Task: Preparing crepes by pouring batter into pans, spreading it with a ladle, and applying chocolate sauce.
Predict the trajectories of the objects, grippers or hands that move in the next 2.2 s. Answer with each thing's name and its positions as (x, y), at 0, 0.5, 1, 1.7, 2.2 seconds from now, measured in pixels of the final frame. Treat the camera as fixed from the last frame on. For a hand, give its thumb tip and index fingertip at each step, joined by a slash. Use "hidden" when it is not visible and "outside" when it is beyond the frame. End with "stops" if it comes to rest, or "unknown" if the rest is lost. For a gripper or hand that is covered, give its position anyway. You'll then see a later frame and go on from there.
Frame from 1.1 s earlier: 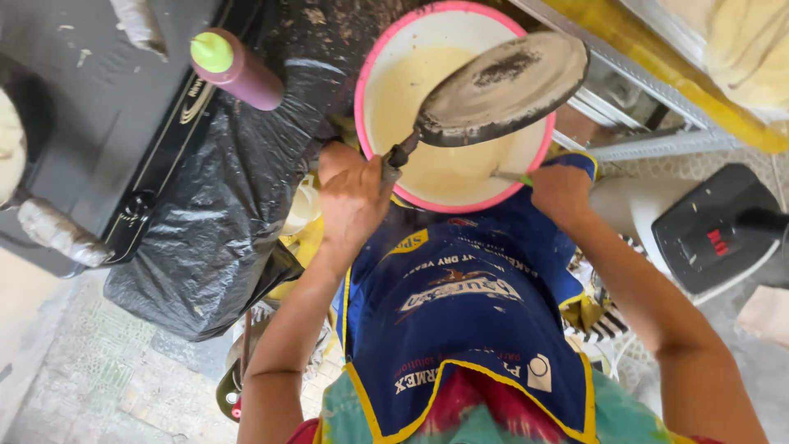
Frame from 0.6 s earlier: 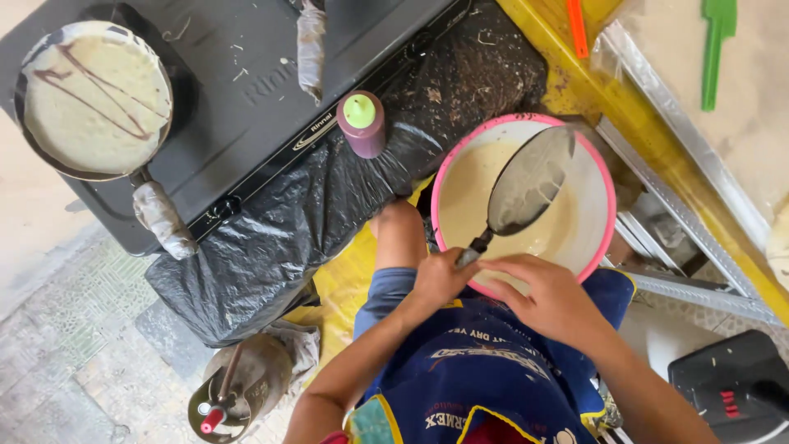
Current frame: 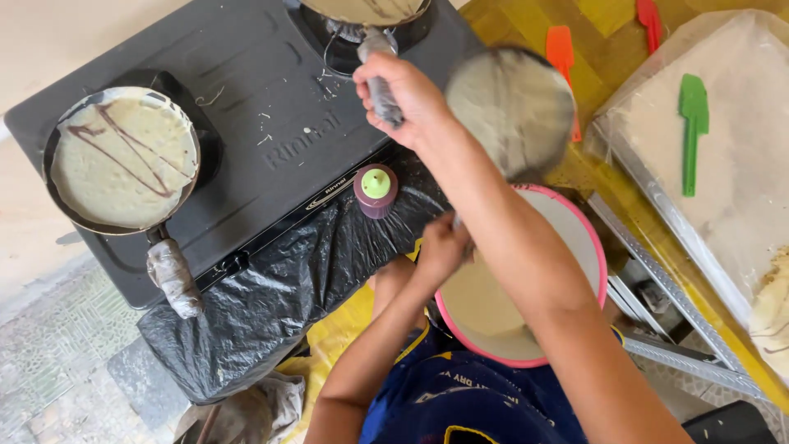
frying pan with wrapped handle and plain batter: (509, 113) (361, 5) (360, 33) stops
black frying pan with wrapped handle: (366, 10) (719, 114) outside outside (299, 201)
left hand: (471, 222)/(470, 237) (410, 78)/(419, 95) (465, 188)/(498, 207) (591, 317)/(589, 306) (422, 351)/(417, 328)
right hand: (358, 85)/(361, 86) (744, 289)/(692, 245) outside outside (448, 261)/(461, 268)

